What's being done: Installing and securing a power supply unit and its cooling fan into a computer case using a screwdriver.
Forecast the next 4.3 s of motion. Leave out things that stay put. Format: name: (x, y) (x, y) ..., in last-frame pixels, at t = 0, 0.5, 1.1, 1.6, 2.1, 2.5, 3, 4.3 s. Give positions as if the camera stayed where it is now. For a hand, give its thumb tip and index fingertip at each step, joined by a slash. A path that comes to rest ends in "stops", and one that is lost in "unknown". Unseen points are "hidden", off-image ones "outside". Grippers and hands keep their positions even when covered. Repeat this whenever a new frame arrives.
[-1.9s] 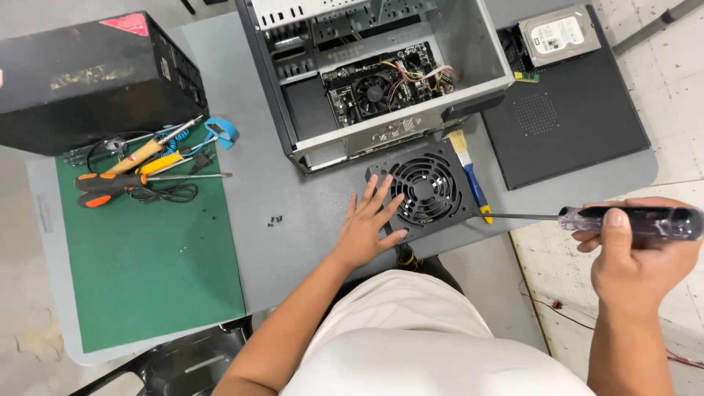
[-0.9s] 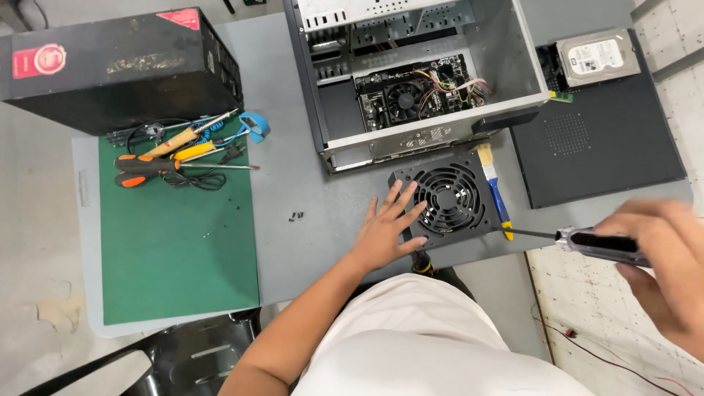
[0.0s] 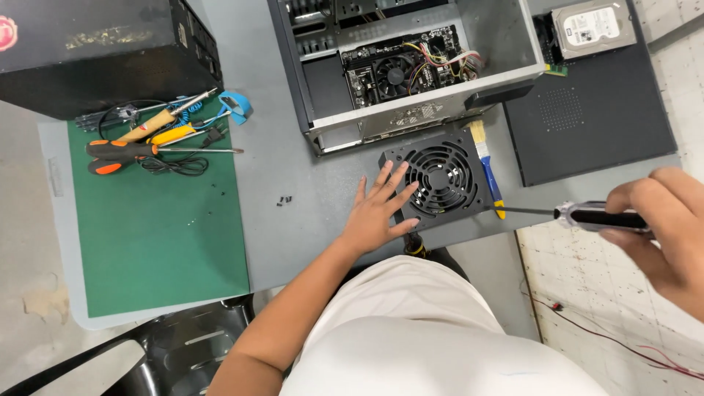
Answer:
long screwdriver with clear and black handle: (574, 215) (582, 208) (579, 203) (576, 191) (569, 208) (577, 193) (576, 201) (579, 199)
left hand: (417, 221)/(418, 184) (417, 221)/(419, 184) (417, 222)/(419, 185) (417, 222)/(418, 185) (416, 221)/(399, 168) (416, 219)/(400, 164) (415, 218)/(400, 164) (408, 209)/(402, 168)
right hand: (608, 224)/(616, 209) (624, 233)/(615, 197) (622, 215)/(612, 182) (617, 216)/(614, 174) (612, 230)/(600, 210) (603, 215)/(610, 189) (632, 232)/(611, 201) (615, 207)/(622, 183)

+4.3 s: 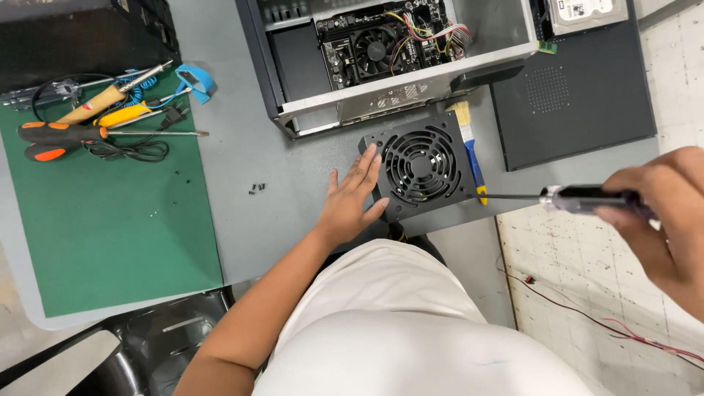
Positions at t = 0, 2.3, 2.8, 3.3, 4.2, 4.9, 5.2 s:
long screwdriver with clear and black handle: (563, 198) hidden hidden (576, 268) (531, 235) (497, 234) (486, 236)
small black screw: (174, 202) hidden (328, 226) (338, 222) (398, 212) (392, 223) (390, 224)
left hand: (386, 199)/(380, 156) (217, 178)/(216, 175) (316, 225)/(334, 223) (332, 222)/(349, 219) (341, 191)/(353, 180) (324, 196)/(334, 192) (326, 197)/(334, 194)

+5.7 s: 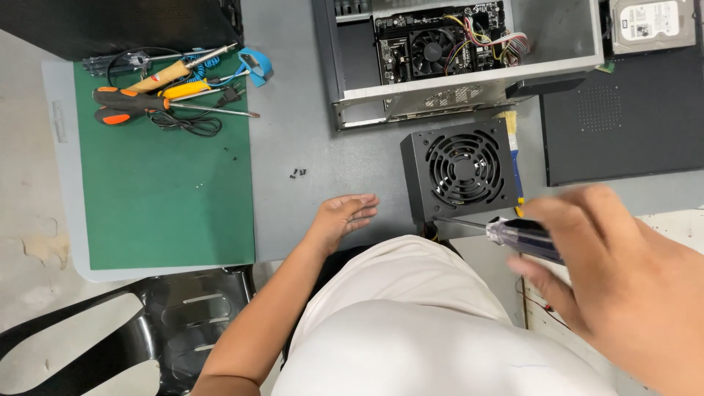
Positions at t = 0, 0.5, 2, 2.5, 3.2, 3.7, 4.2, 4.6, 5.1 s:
long screwdriver with clear and black handle: (504, 231) (481, 233) (488, 232) (499, 239) (497, 239) (499, 236) (500, 229) (499, 236) (500, 239)
left hand: (366, 198)/(373, 198) (361, 201)/(370, 201) (506, 259)/(526, 238) (509, 258)/(513, 245) (501, 254)/(516, 236) (496, 250)/(520, 228) (469, 232)/(477, 225) (424, 194)/(437, 190) (380, 200)/(388, 197)
right hand: (531, 249)/(538, 216) (529, 254)/(508, 234) (560, 266)/(523, 236) (536, 268)/(563, 231) (557, 267)/(536, 239) (550, 267)/(524, 232) (551, 266)/(526, 232) (538, 264)/(523, 235) (538, 270)/(524, 229)

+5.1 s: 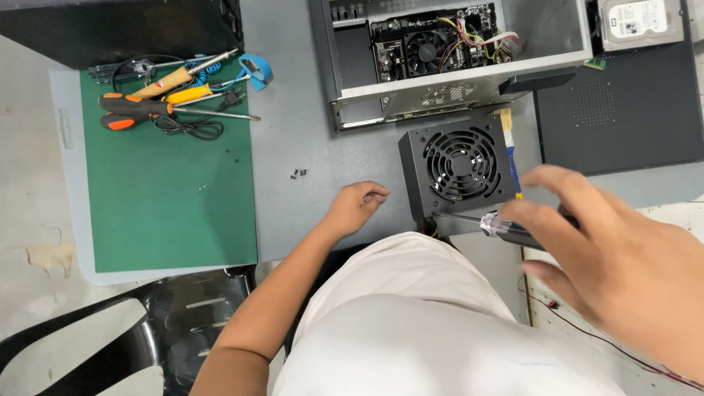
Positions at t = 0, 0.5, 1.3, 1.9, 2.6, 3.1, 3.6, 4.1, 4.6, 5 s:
long screwdriver with clear and black handle: (495, 225) (498, 229) (496, 229) (500, 226) (549, 218) (640, 173) (656, 178) (661, 200) (671, 143) (640, 91)
small black screw: (238, 160) (238, 160) (238, 160) (238, 160) (343, 171) (442, 182) (460, 185) (478, 180) (529, 140) (543, 113)
left hand: (379, 199)/(387, 195) (332, 197)/(342, 192) (326, 203)/(334, 200) (241, 178)/(234, 175) (230, 157)/(227, 164) (430, 195)/(418, 189) (439, 189)/(436, 177) (452, 192)/(449, 183) (455, 173)/(418, 133) (455, 191)/(415, 149)
right hand: (533, 255)/(517, 215) (524, 245)/(528, 213) (516, 245)/(531, 200) (557, 247)/(531, 229) (594, 231)/(591, 206) outside outside outside outside outside/(689, 71)

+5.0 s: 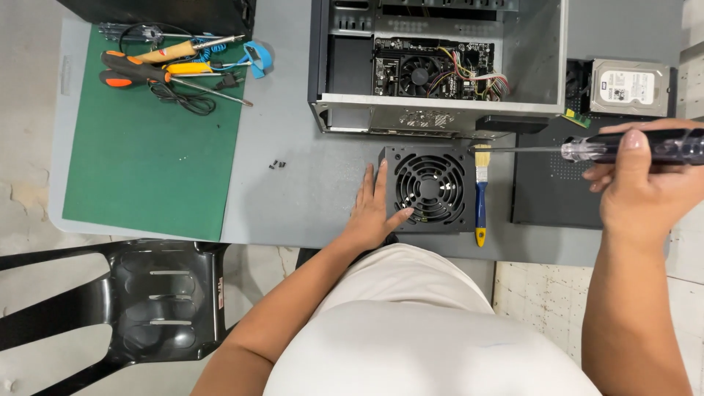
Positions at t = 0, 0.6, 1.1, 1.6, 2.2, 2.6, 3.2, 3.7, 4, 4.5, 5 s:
long screwdriver with clear and black handle: (580, 150) (543, 146) (536, 144) (539, 144) (541, 135) (525, 131) (535, 120) (537, 120) (535, 118) (534, 120) (539, 124)
right hand: (639, 130)/(623, 141) (565, 131)/(572, 131) (556, 130)/(569, 127) (560, 129)/(574, 128) (555, 120)/(570, 110) (566, 129)/(560, 99) (573, 107)/(582, 81) (584, 114)/(593, 75) (581, 95)/(579, 74) (576, 102)/(580, 84) (577, 114)/(584, 77)

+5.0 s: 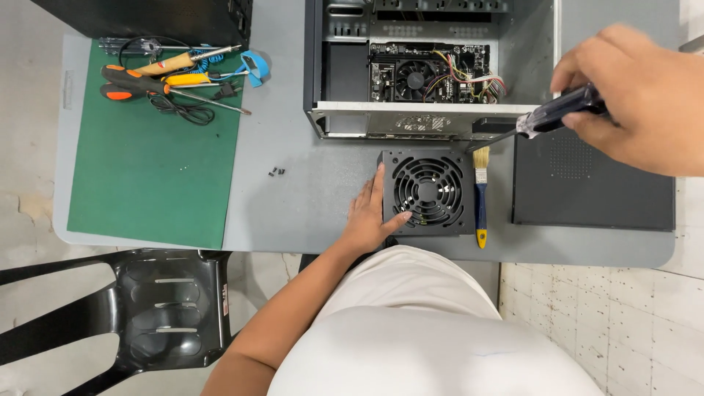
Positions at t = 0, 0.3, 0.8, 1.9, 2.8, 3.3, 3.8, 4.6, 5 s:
long screwdriver with clear and black handle: (532, 124) (538, 128) (541, 128) (540, 130) (558, 145) (602, 182) (644, 216) (604, 235) (572, 239)
small black screw: (217, 135) (217, 135) (217, 135) (217, 135) (217, 135) hidden hidden (405, 221) (403, 217)
left hand: (409, 213)/(381, 166) (410, 212)/(381, 166) (409, 213)/(381, 166) (409, 212)/(380, 164) (252, 173)/(254, 164) (222, 134)/(217, 136) (347, 169)/(341, 164) (404, 227)/(395, 212) (403, 222)/(399, 207)
right hand: (570, 113)/(575, 76) (575, 121)/(573, 104) (570, 123)/(582, 101) (578, 135)/(579, 90) (602, 124)/(586, 131) unknown

